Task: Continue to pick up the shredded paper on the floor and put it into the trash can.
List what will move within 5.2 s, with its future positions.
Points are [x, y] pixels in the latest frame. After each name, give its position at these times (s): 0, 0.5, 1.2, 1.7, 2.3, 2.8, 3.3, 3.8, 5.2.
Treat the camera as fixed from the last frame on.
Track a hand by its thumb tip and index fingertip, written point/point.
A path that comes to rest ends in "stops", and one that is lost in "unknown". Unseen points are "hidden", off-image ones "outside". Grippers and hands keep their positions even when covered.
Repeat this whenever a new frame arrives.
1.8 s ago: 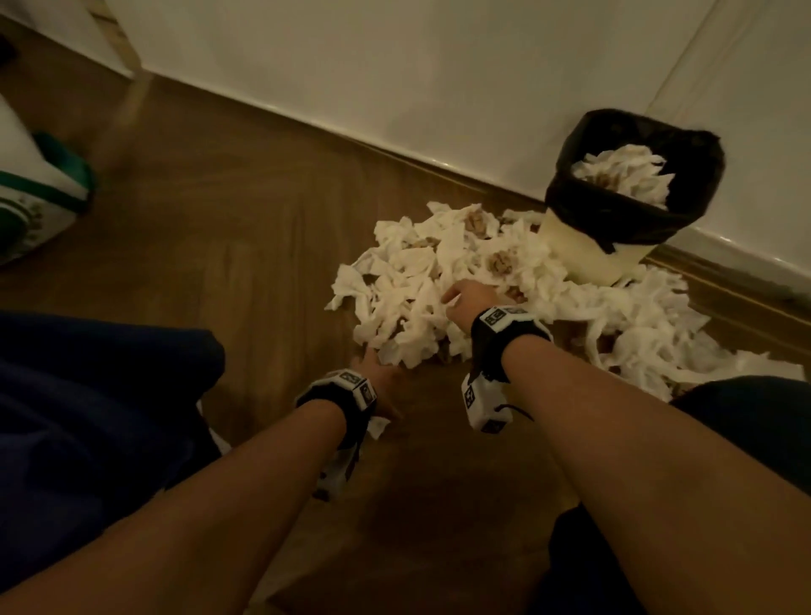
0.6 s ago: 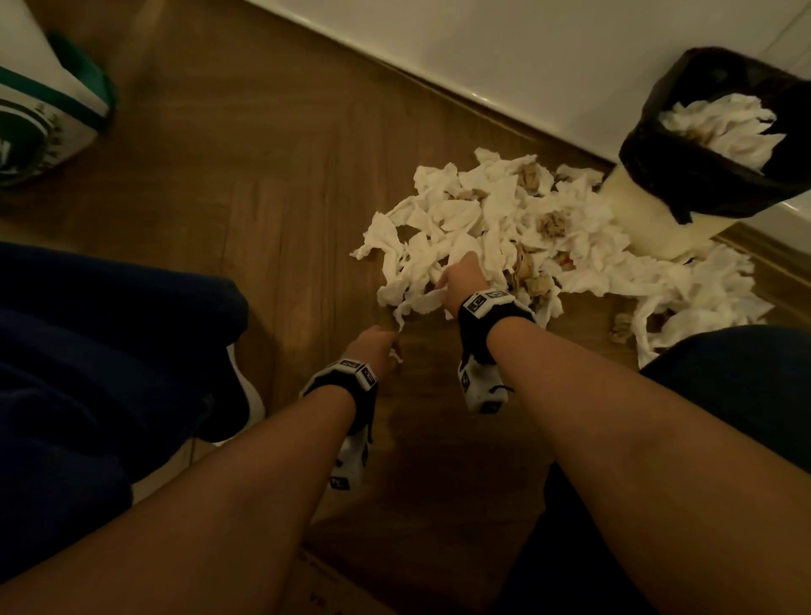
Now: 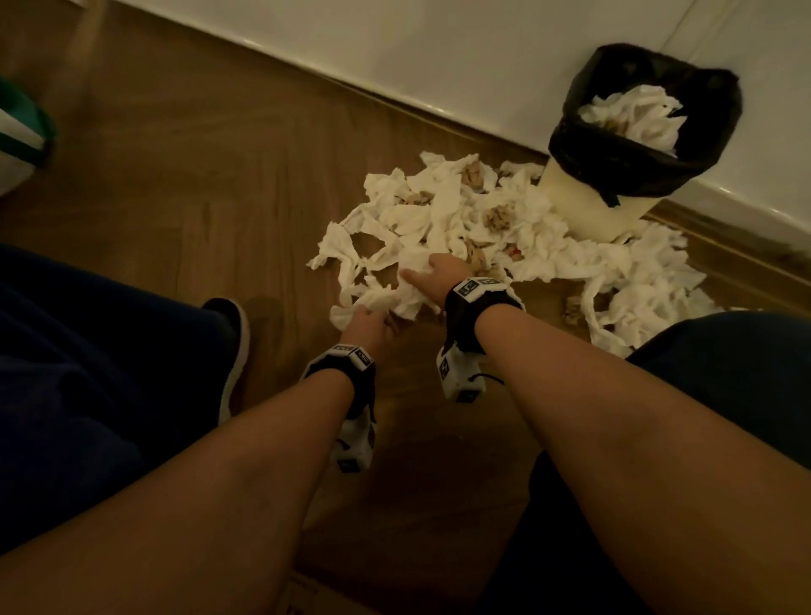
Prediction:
bunch of white paper strips: [408, 285] [549, 229] outside [781, 72] [660, 108] [648, 101] [641, 115] [651, 109] hidden
small white paper scrap: [361, 308] [475, 253] [631, 103] [650, 41] [635, 88] hidden hidden hidden hidden
twisted white paper strip: hidden hidden [404, 317] [404, 317] [404, 317] [404, 317] [404, 317] [404, 317] [384, 316]
left hand: [386, 323]/[387, 322] [472, 250]/[473, 245] [602, 140]/[612, 102] [633, 36]/[662, 36] [636, 123]/[620, 110] [624, 137]/[607, 134] [609, 140]/[612, 123] [611, 136]/[607, 125] [378, 344]/[364, 304]
right hand: [408, 273]/[423, 280] [547, 236]/[561, 233] outside [808, 43]/[793, 68] [685, 110]/[691, 106] [661, 117]/[661, 111] [622, 103]/[613, 124] [643, 116]/[643, 110] [436, 275]/[432, 277]

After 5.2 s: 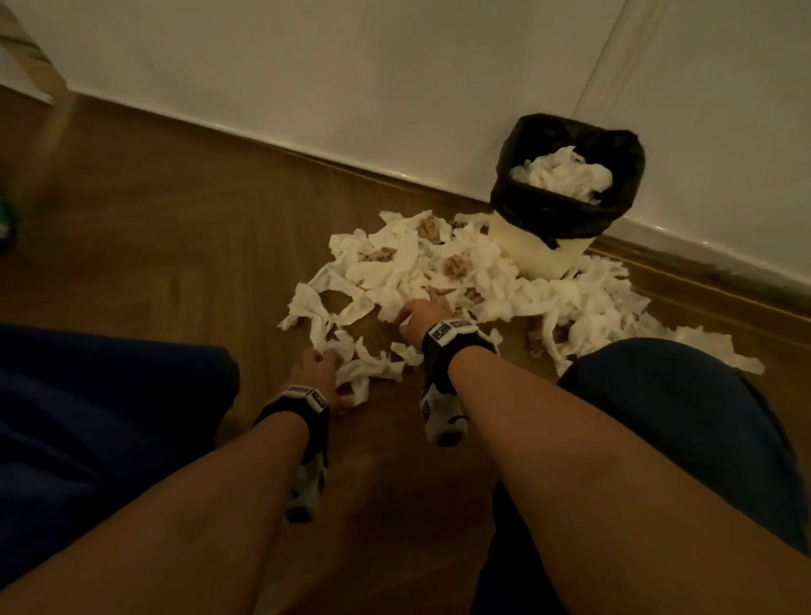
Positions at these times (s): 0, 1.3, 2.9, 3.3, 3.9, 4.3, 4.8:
twisted white paper strip: [359, 368] [310, 400] [604, 116] [582, 151] [573, 166] [546, 171] hidden
torn white paper piece: [407, 353] [363, 366] [720, 140] [674, 138] [605, 172] [589, 173] hidden
left hand: [354, 397]/[337, 358] [302, 390]/[305, 397] [619, 103]/[628, 86] [594, 143]/[592, 128] [567, 151]/[572, 144] [556, 204]/[551, 199] [540, 158]/[548, 140]
right hand: [404, 324]/[400, 326] [368, 366]/[362, 357] [706, 170]/[702, 152] [665, 159]/[660, 153] [617, 185]/[609, 184] [568, 204]/[565, 202] [612, 186]/[609, 156]

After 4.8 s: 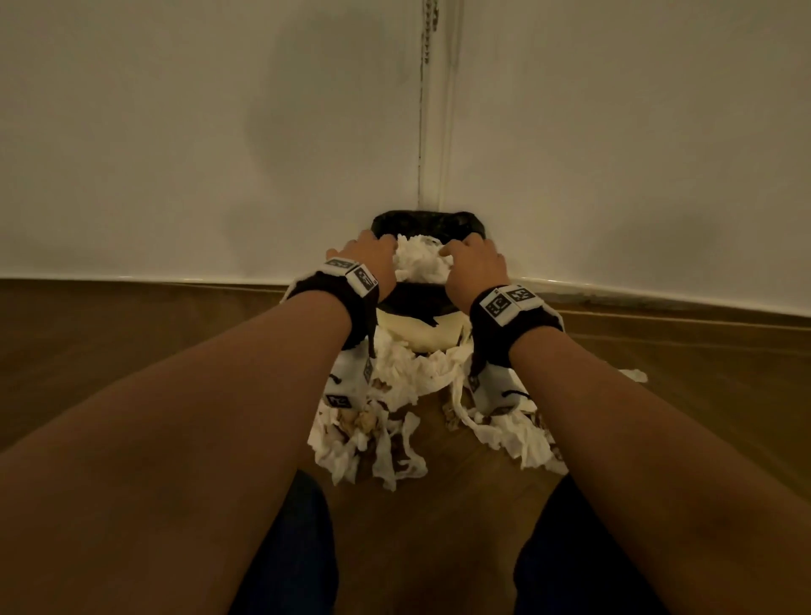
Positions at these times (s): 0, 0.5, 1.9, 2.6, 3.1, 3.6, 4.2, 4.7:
narrow white paper strip: [384, 457] [384, 457] [357, 467] [348, 460] [350, 433] [398, 268] [412, 247] [410, 253]
curled white paper strip: [412, 450] [412, 450] [411, 419] [428, 443] [450, 423] [499, 293] [450, 257] [437, 257]
left hand: [384, 266]/[390, 246] [368, 407]/[376, 401] [351, 474]/[363, 459] [331, 433]/[343, 448] [368, 424]/[362, 417] [390, 273]/[383, 264] [413, 246]/[414, 240] [410, 271]/[400, 255]
right hand: [451, 275]/[442, 249] [430, 377]/[428, 381] [390, 459]/[385, 434] [430, 414]/[440, 437] [437, 389]/[425, 403] [518, 279]/[491, 286] [452, 245]/[452, 246] [433, 274]/[444, 269]

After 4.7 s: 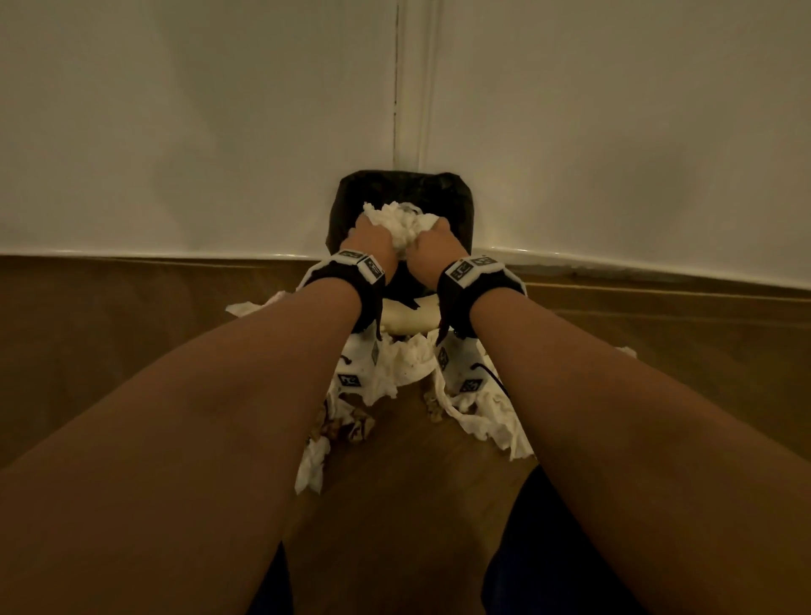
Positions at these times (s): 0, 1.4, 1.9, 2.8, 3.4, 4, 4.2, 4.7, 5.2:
crumpled brown paper scrap: [360, 426] [360, 426] hidden hidden hidden hidden [414, 195] [374, 213] [379, 240]
small brown paper wad: [432, 403] [432, 403] hidden hidden [442, 299] [482, 232] [454, 223] [437, 222] [407, 245]
left hand: [388, 243]/[374, 223] [360, 326]/[363, 325] [361, 432]/[375, 415] [362, 418]/[371, 402] [376, 333]/[387, 290] [430, 216]/[442, 211] [400, 246]/[425, 192] [387, 256]/[382, 208] [363, 267]/[368, 216]
right hand: [415, 247]/[427, 239] [437, 299]/[445, 323] [430, 418]/[414, 399] [428, 408]/[426, 406] [443, 308]/[432, 288] [499, 222]/[482, 221] [466, 228]/[450, 223] [441, 274]/[435, 223] [420, 273]/[415, 240]

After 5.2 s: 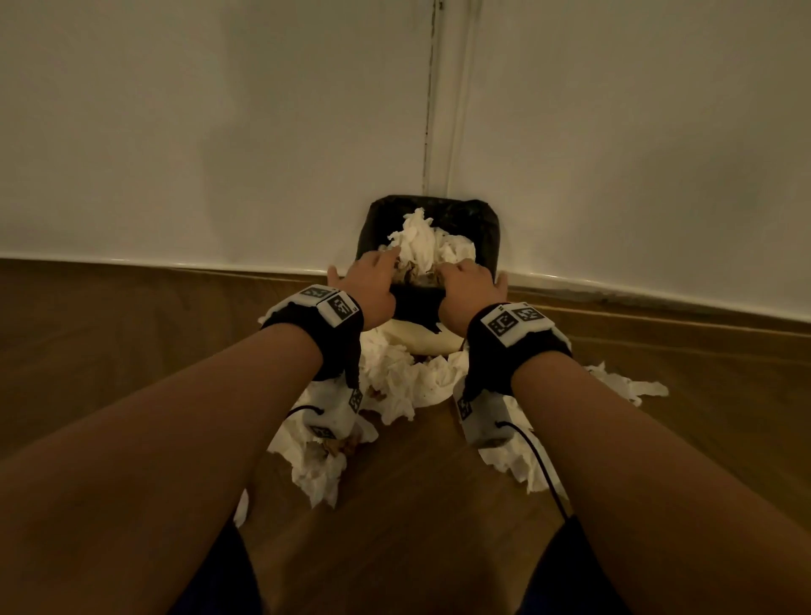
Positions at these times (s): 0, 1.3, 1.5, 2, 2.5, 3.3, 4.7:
long looped white paper strip: hidden [186, 482] [185, 469] [193, 466] [167, 487] [165, 510] hidden
left hand: [387, 295]/[395, 245] [177, 532]/[167, 520] [224, 521]/[184, 478] [213, 511]/[207, 484] [126, 552]/[138, 547] [90, 558]/[97, 557] unknown
right hand: [442, 303]/[439, 269] [247, 444]/[241, 438] [243, 446]/[236, 446] [217, 440]/[215, 448] [204, 468]/[197, 456] [225, 530]/[192, 467] [337, 377]/[333, 350]

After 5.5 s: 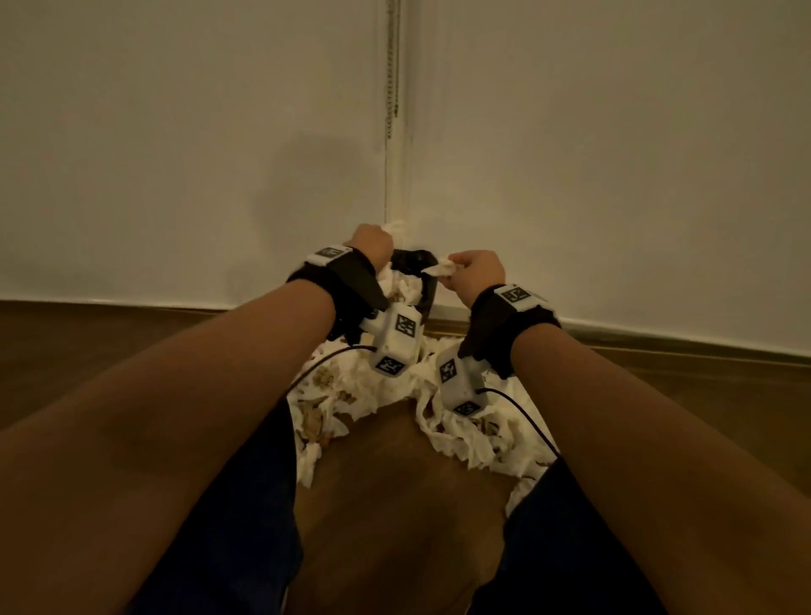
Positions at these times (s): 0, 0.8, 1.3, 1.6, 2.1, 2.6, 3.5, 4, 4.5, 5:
long looped white paper strip: [393, 236] [373, 265] [375, 283] [378, 279] [386, 283] [394, 284] [394, 291] stops
crumpled white paper clump: [399, 387] [399, 387] [399, 387] [399, 387] [399, 387] [399, 387] [382, 391] [388, 394] [389, 395] [397, 355]
left hand: [373, 242]/[377, 241] [373, 255]/[362, 253] [364, 281]/[367, 276] [368, 287]/[371, 287] [399, 286]/[390, 288] [387, 266]/[370, 284] [374, 420]/[375, 386] [366, 384]/[358, 389] [332, 392]/[341, 389] [354, 335]/[360, 336]
right hand: [444, 272]/[444, 266] [420, 274]/[416, 270] [378, 298]/[385, 289] [368, 307]/[380, 296] [371, 311]/[383, 289] [407, 284]/[405, 275] [400, 419]/[387, 381] [412, 392]/[414, 389] [419, 405]/[416, 400] [439, 344]/[431, 352]

